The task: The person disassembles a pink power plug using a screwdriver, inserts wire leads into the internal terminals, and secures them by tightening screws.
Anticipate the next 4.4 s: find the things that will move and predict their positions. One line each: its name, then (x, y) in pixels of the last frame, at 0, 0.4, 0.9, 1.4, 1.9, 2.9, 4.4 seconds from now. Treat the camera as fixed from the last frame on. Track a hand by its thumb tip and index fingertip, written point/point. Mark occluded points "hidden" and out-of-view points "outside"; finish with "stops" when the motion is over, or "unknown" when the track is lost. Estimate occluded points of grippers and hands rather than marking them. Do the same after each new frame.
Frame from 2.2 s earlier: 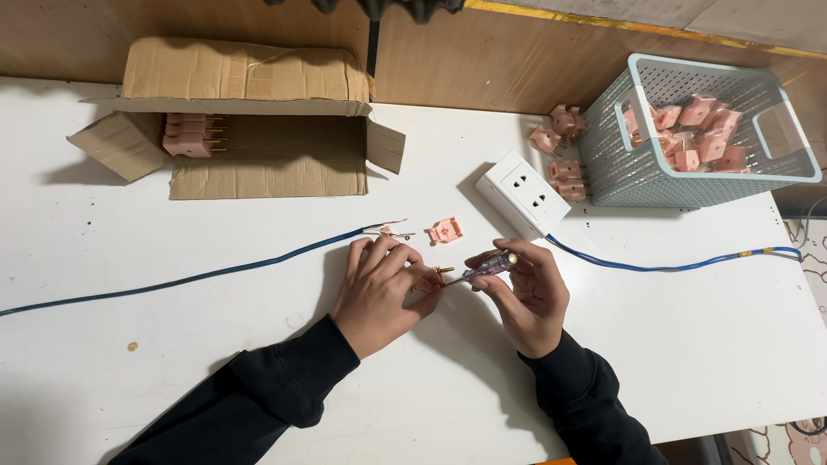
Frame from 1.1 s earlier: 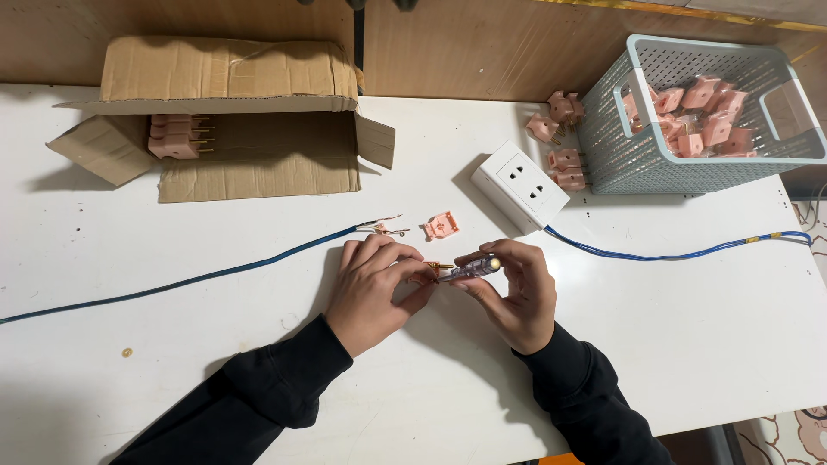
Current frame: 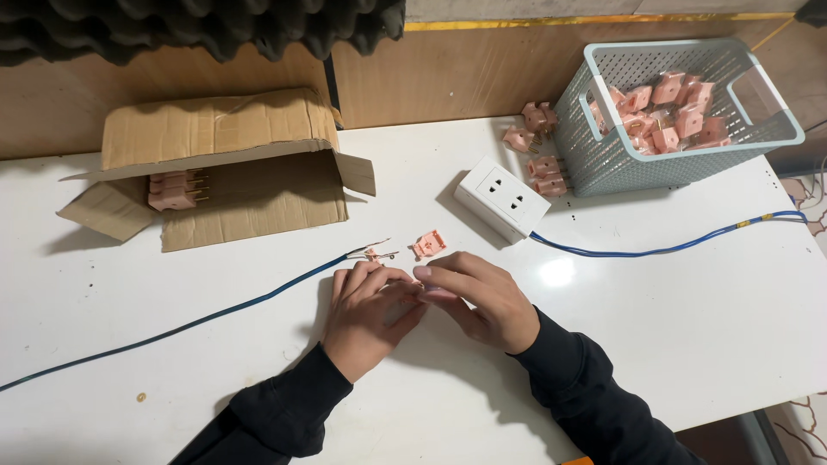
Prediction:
left hand: (425, 309)/(413, 300) (427, 305)/(415, 297) (427, 306)/(413, 283) stops
right hand: (430, 295)/(414, 272) (434, 299)/(426, 275) (435, 290)/(434, 260) (443, 300)/(423, 270) (431, 297)/(425, 270) (444, 298)/(434, 268) (445, 292)/(430, 264)

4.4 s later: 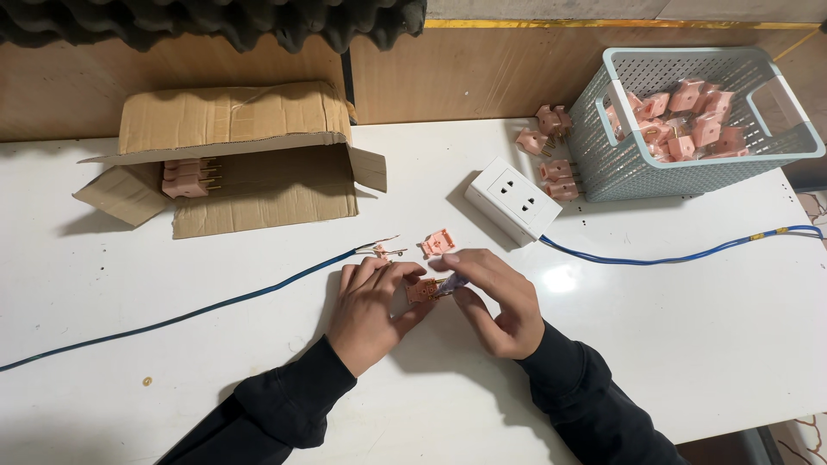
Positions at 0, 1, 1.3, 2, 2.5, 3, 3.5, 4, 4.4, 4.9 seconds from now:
clear-handled tester screwdriver: (451, 283) (451, 277) (477, 247) (478, 230) (499, 212) (502, 218) (481, 265) (479, 268) (477, 271) (470, 279)
small pink terminal retainer: (379, 251) (379, 251) (379, 251) (379, 251) (418, 285) (429, 290) hidden hidden hidden hidden
left hand: (430, 306)/(420, 276) (432, 307)/(423, 274) (434, 306)/(418, 275) (385, 271)/(368, 250) (436, 300)/(425, 273) (437, 301)/(424, 295) (438, 306)/(427, 297) (433, 305)/(425, 298) (433, 306)/(431, 293) (436, 311)/(419, 299)
right hand: (454, 290)/(440, 261) (445, 285)/(439, 255) (479, 255)/(490, 223) (486, 244)/(491, 217) (508, 222)/(519, 203) (507, 233)/(524, 205) (474, 277)/(475, 254) (477, 275)/(469, 254) (482, 276)/(466, 250) (466, 283)/(460, 250)

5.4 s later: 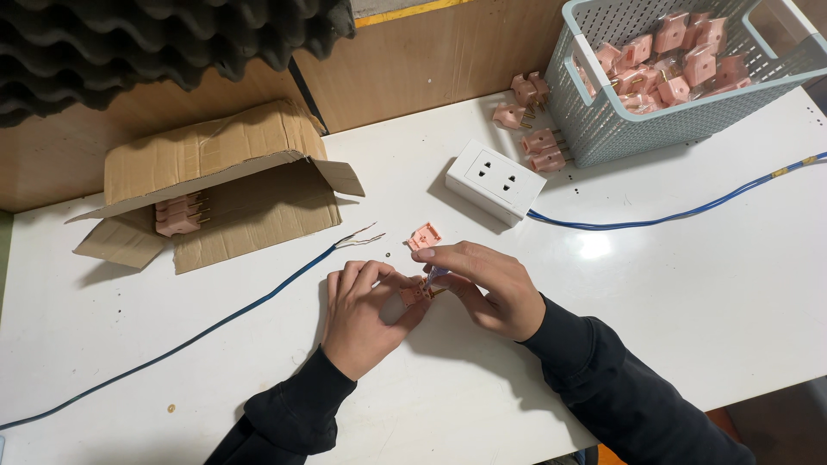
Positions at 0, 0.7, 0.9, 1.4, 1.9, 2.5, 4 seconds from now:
clear-handled tester screwdriver: (435, 274) (426, 284) (425, 282) (428, 279) (432, 277) (435, 274) (464, 237)
right hand: (438, 280)/(421, 255) (426, 285)/(405, 270) (416, 293)/(406, 266) (422, 282)/(414, 259) (438, 274)/(407, 254) (435, 280)/(410, 252) (457, 244)/(462, 224)

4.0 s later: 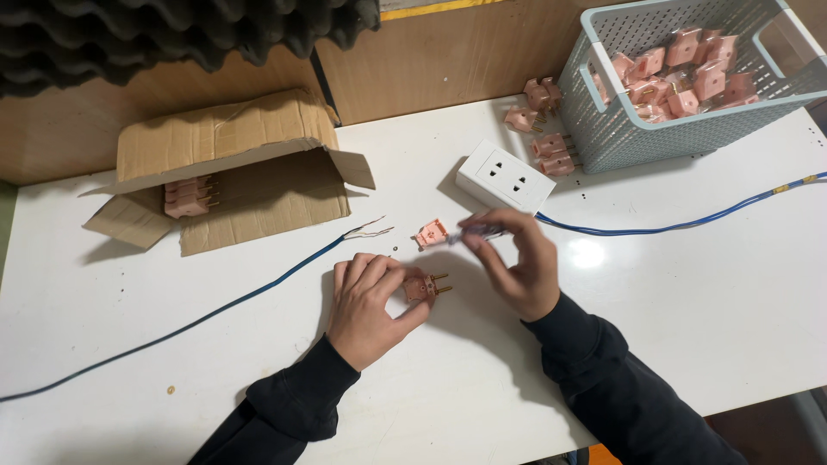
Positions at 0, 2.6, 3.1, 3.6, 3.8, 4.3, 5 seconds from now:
clear-handled tester screwdriver: (476, 232) (441, 223) stops

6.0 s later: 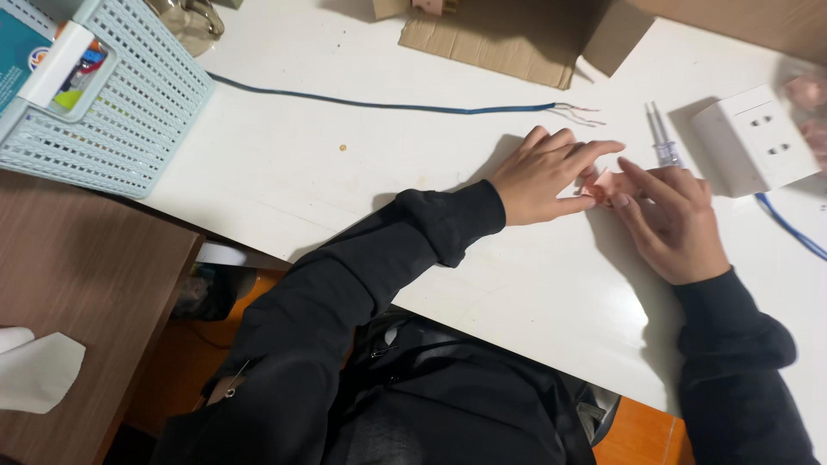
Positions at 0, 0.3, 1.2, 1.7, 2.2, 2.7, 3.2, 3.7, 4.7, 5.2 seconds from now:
left hand: (592, 197)/(618, 154) (593, 196)/(618, 158) (597, 202)/(623, 157) (593, 200)/(623, 161) (594, 194)/(619, 168) (697, 341)/(724, 301) (664, 332)/(684, 306) (629, 270)/(653, 253) (619, 145)/(601, 140) (626, 155)/(602, 144)
right hand: (619, 200)/(619, 168) (604, 215)/(613, 175) (606, 212)/(612, 181) (612, 216)/(612, 179) (613, 213)/(616, 188) (610, 220)/(608, 191) (614, 211)/(612, 187) (636, 217)/(641, 174) (697, 180)/(715, 145) (695, 181)/(715, 145)

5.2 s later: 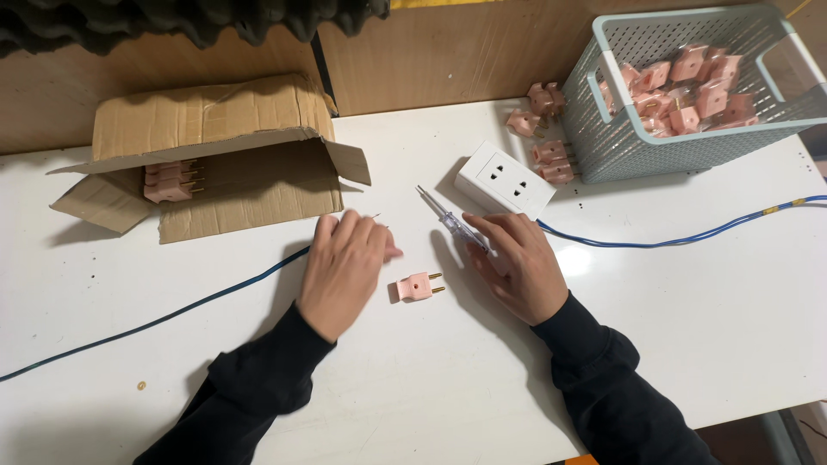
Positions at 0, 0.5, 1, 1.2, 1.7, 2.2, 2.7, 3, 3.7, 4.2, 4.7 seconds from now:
clear-handled tester screwdriver: (454, 223) (454, 223) (453, 225) (469, 232) (470, 277) (475, 269) (484, 248) (452, 226) (448, 238) stops
pink plug body with brass prongs: (415, 288) (415, 288) (414, 289) (412, 291) (414, 293) (414, 292) (415, 294) (415, 294) (419, 291) (422, 290) (409, 270)
pink plug cover: (413, 287) (413, 287) (414, 288) (413, 290) (414, 292) (413, 291) (413, 292) (413, 292) (419, 289) (423, 287) (407, 268)
small dark screw: (375, 258) (375, 258) (375, 258) (375, 258) (375, 258) (376, 255) (376, 252) (377, 259) (418, 259) (451, 258) (429, 264)
left hand: (404, 254)/(382, 253) (406, 278)/(404, 281) (417, 308)/(406, 287) (414, 305)/(404, 280) (409, 304)/(407, 272) (402, 298)/(390, 253) (373, 257)/(369, 252) (373, 257)/(369, 260) (397, 291)/(399, 291) (418, 297)/(419, 290) (396, 275)/(412, 268)
right hand: (468, 248)/(463, 216) (473, 249)/(466, 219) (464, 249)/(467, 227) (472, 245)/(474, 233) (466, 279)/(460, 269) (474, 270)/(469, 258) (480, 251)/(480, 235) (466, 250)/(457, 239) (455, 305)/(435, 291) (465, 267)/(470, 268) (461, 278)/(437, 264)

